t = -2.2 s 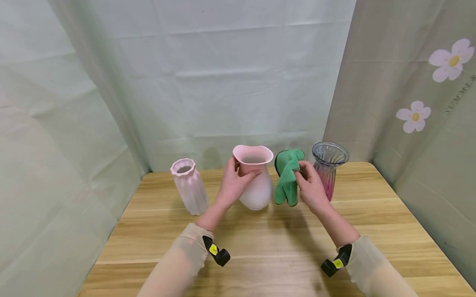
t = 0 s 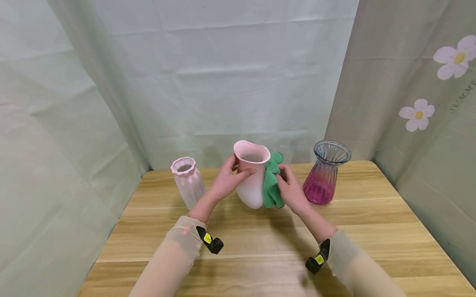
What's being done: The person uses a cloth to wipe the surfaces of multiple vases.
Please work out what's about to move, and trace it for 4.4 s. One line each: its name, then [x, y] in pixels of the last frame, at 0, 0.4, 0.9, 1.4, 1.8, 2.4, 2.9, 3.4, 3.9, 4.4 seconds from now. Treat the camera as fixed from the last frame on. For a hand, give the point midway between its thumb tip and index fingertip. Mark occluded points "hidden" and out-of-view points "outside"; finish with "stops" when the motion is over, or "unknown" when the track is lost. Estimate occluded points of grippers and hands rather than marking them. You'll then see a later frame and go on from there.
green cleaning cloth: [273, 181] [271, 171] [272, 181] [274, 195] [273, 187] [270, 171] [271, 180] [274, 195] [280, 189] [287, 185]
right hand: [266, 171] [264, 163] [264, 173] [268, 186] [265, 177] [262, 162] [263, 173] [267, 189] [276, 184] [285, 179]

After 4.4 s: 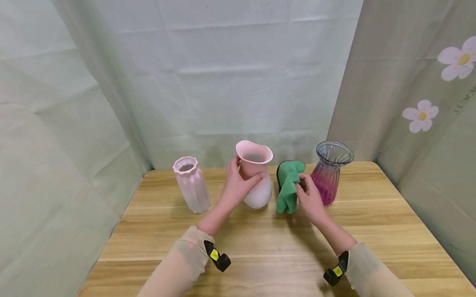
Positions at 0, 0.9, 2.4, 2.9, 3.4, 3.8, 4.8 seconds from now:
green cleaning cloth: [289, 186] [289, 183] [274, 178] [276, 193] [274, 183] [272, 168] [275, 194]
right hand: [287, 180] [287, 177] [265, 170] [267, 186] [267, 173] [265, 158] [268, 186]

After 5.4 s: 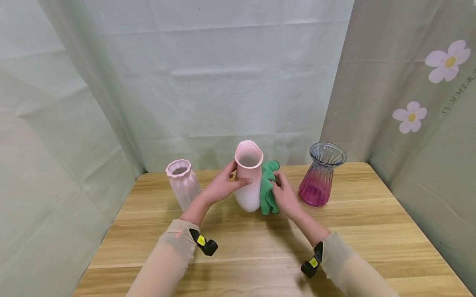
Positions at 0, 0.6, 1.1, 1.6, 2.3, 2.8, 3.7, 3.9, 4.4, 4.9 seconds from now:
green cleaning cloth: [269, 188] [266, 171] [267, 182] [270, 196] [279, 187] [282, 185] [280, 179] [273, 173] [266, 169] [268, 181]
right hand: [262, 178] [258, 162] [260, 175] [262, 189] [277, 181] [280, 177] [276, 173] [268, 166] [258, 159] [260, 174]

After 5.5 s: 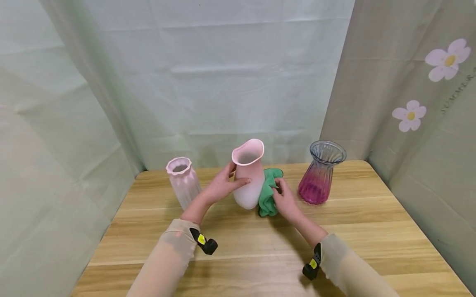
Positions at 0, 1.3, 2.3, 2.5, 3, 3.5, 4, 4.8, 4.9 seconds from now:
green cleaning cloth: [269, 192] [265, 170] [269, 192] [269, 190] [266, 169] [265, 170] [268, 183] [274, 188] [277, 186]
right hand: [262, 185] [257, 161] [263, 186] [263, 181] [258, 160] [257, 162] [262, 178] [271, 181] [274, 179]

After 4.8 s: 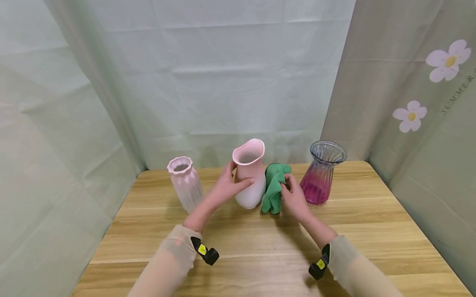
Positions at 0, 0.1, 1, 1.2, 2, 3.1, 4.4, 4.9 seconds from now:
green cleaning cloth: [274, 187] [277, 186] [280, 180] [281, 177] [269, 168] [271, 192] [269, 172] [272, 191]
right hand: [272, 181] [274, 179] [278, 174] [278, 172] [262, 156] [266, 184] [262, 165] [265, 184]

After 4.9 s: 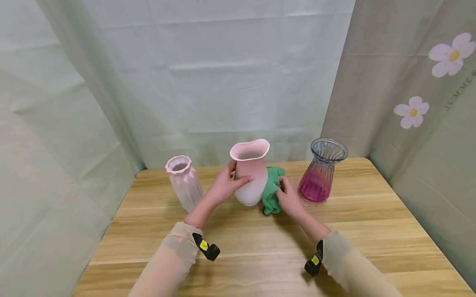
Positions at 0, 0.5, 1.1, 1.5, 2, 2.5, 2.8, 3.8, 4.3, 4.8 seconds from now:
green cleaning cloth: [272, 190] [272, 186] [269, 167] [276, 164] [281, 165] [282, 168] [284, 168] [270, 168] [273, 182] [274, 191]
right hand: [265, 183] [266, 177] [263, 158] [272, 156] [280, 159] [281, 161] [281, 160] [262, 156] [266, 173] [268, 182]

